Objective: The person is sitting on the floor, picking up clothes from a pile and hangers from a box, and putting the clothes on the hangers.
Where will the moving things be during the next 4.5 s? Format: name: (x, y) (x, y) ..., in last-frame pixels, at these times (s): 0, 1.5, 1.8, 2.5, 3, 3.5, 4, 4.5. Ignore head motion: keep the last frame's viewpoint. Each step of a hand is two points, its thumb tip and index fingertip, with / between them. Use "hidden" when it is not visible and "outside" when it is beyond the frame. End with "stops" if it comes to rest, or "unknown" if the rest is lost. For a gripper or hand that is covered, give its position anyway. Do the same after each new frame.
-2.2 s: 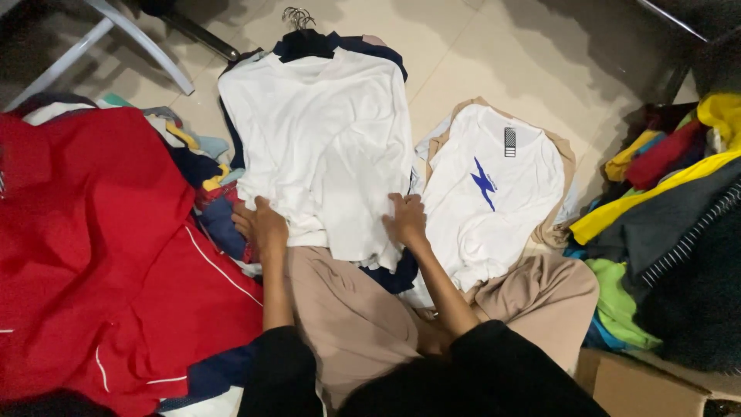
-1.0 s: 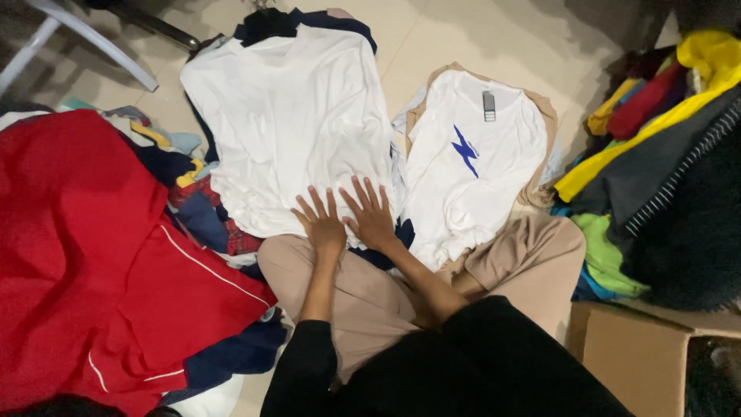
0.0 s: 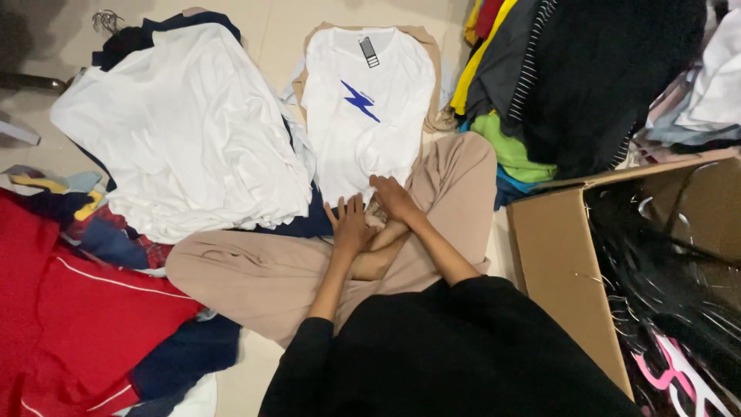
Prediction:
white T-shirt with blue lightning logo: (364, 114) (369, 147) (374, 150) (364, 155) stops
black plastic hanger: hidden hidden hidden (676, 210) (656, 224) (669, 226) (689, 230) (689, 217)
left hand: (376, 230)/(359, 195) (379, 224)/(369, 200) (429, 196)/(423, 180) (624, 235)/(635, 232) (625, 245)/(627, 218) (626, 251)/(613, 226) (638, 252)/(650, 226) (642, 257)/(646, 239)
right hand: (380, 195)/(370, 184) (418, 196)/(414, 189) (459, 182)/(461, 165) (637, 247)/(657, 230) (625, 277)/(641, 249) (665, 279)/(669, 261) (660, 288)/(668, 281) (632, 268)/(637, 261)

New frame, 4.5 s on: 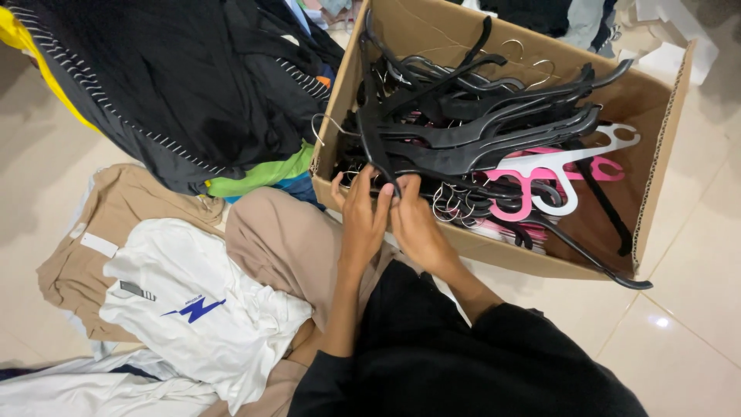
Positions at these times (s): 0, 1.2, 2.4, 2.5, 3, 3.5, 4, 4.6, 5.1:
white T-shirt with blue lightning logo: (204, 308) (204, 308) (183, 339) (185, 336) (195, 329) (179, 349) (191, 335) (180, 350) (183, 347)
black plastic hanger: (370, 122) (206, 360) (164, 276) (172, 258) (172, 300) (175, 305) (187, 321) stops
left hand: (390, 185)/(378, 162) (213, 391)/(209, 388) outside (226, 396)/(233, 388) (241, 334)/(231, 342) (150, 403)/(148, 403) (220, 328)/(219, 335) (208, 339)/(206, 351) (215, 336)/(222, 336)
right hand: (395, 202)/(394, 186) (222, 331)/(212, 313) (238, 299)/(221, 268) (238, 284)/(226, 260) (217, 310)/(238, 295) (223, 312)/(243, 299) (233, 325)/(250, 312) stops

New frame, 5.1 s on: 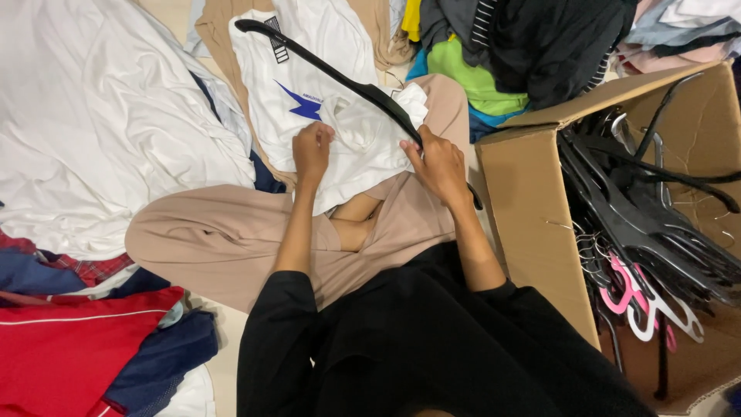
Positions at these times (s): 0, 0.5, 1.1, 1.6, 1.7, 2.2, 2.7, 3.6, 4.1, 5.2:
black plastic hanger: (382, 100) (381, 100) (376, 104) (386, 122) (401, 122) (407, 149) (388, 181) (373, 198) (393, 192) (409, 104)
left hand: (328, 132)/(333, 138) (355, 162)/(345, 153) (227, 115)/(201, 117) (355, 190)/(350, 181) (352, 184)/(344, 181) (345, 184)/(342, 177) (318, 152)/(320, 150) (314, 143)/(317, 143) (314, 157)/(302, 137) (219, 130)/(215, 121)
right hand: (404, 144)/(417, 151) (403, 144)/(417, 151) (410, 131)/(419, 142) (424, 140)/(427, 132) (434, 141)/(437, 137) (437, 158)/(446, 150) (424, 184)/(426, 175) (407, 195)/(407, 192) (430, 191)/(430, 189) (431, 156)/(440, 147)

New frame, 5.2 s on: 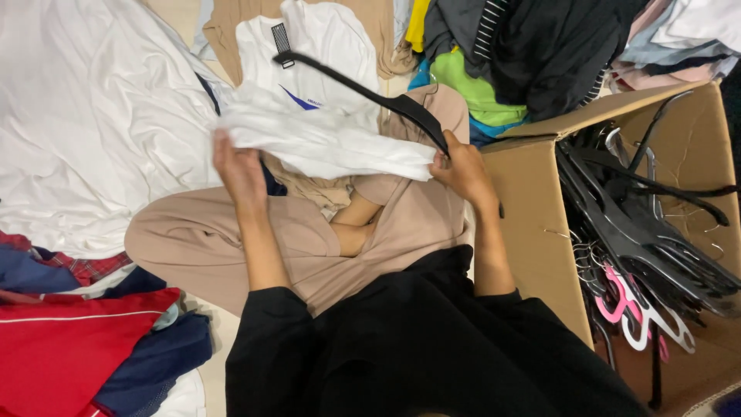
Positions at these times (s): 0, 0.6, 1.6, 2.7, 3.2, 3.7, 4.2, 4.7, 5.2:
white T-shirt with blue lightning logo: (326, 118) (325, 116) (323, 122) (333, 119) (331, 133) stops
black plastic hanger: (413, 112) (388, 191) (384, 182) (368, 165) (362, 175) (364, 177) (366, 179) (362, 176) (364, 182)
left hand: (224, 132)/(220, 123) (291, 150)/(291, 170) (354, 209)/(342, 225) (270, 149)/(275, 148) (361, 201)/(352, 176) (390, 190)/(385, 198) (305, 177)/(312, 174) (319, 156)/(313, 152) (297, 169)/(295, 167)
right hand: (433, 164)/(442, 155) (421, 193)/(423, 188) (409, 148)/(416, 147) (400, 133)/(414, 103) (386, 141)/(397, 116) (382, 141)/(394, 120) (393, 137)/(406, 119) (402, 130)/(414, 114) (398, 128)/(412, 108)

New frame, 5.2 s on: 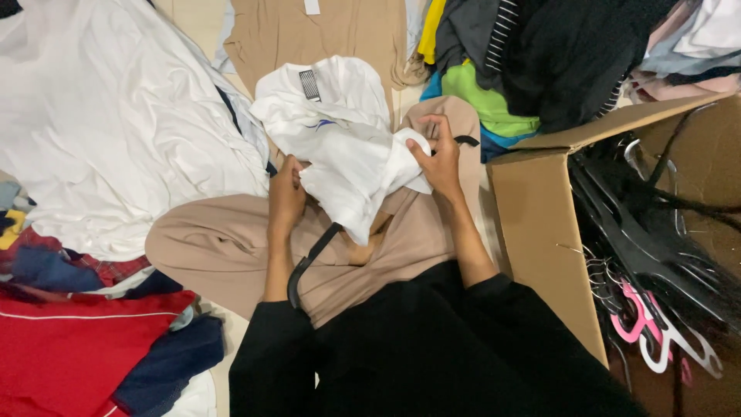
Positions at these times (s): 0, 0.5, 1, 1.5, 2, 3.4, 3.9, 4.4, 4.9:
white T-shirt with blue lightning logo: (342, 141) (340, 142) (340, 145) (341, 157) (345, 161) (351, 173) (348, 177) (375, 158) (360, 163)
black plastic hanger: (370, 191) (371, 186) (365, 189) (366, 192) (366, 192) (363, 192) (362, 196) (335, 176) (337, 177)
left hand: (306, 177)/(304, 176) (302, 204)/(309, 194) (342, 180)/(337, 188) (359, 179)/(359, 189) (380, 194)/(381, 200) (332, 168)/(336, 178) (317, 148)/(321, 157) (267, 148)/(276, 150) (277, 145)/(286, 159)
right hand: (405, 138)/(420, 118) (405, 147)/(420, 126) (391, 154)/(400, 133) (387, 153)/(399, 136) (384, 153)/(396, 139) (393, 150)/(404, 140) (384, 154)/(389, 151) (529, 122)/(533, 119) (418, 136)/(423, 133)

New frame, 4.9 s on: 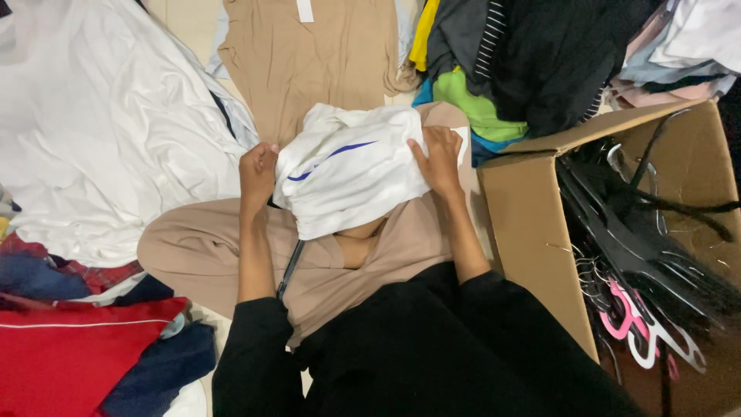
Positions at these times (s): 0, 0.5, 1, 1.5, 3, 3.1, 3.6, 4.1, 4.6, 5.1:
white T-shirt with blue lightning logo: (353, 166) (366, 166) (360, 152) (361, 162) (362, 165) (366, 165) (378, 135) (359, 156) (360, 162) (368, 165)
black plastic hanger: (330, 180) (328, 192) (321, 182) (328, 186) (327, 185) (325, 181) (339, 127) (327, 147) (331, 152) (340, 157)
left hand: (271, 147)/(280, 161) (302, 153)/(297, 164) (272, 134)/(271, 151) (299, 146)/(289, 158) (283, 141)/(273, 151) (288, 145)/(270, 132) (298, 159)/(292, 131) (280, 146)/(284, 140) (286, 147)/(281, 163) (310, 149)/(303, 155)
right hand: (410, 139)/(415, 137) (454, 120)/(447, 109) (465, 124)/(464, 125) (373, 155)/(384, 129) (365, 156)/(357, 142) (373, 151)/(367, 137) (397, 148)/(403, 129) (362, 155)/(363, 137) (338, 123)/(332, 142) (341, 135)/(339, 154)

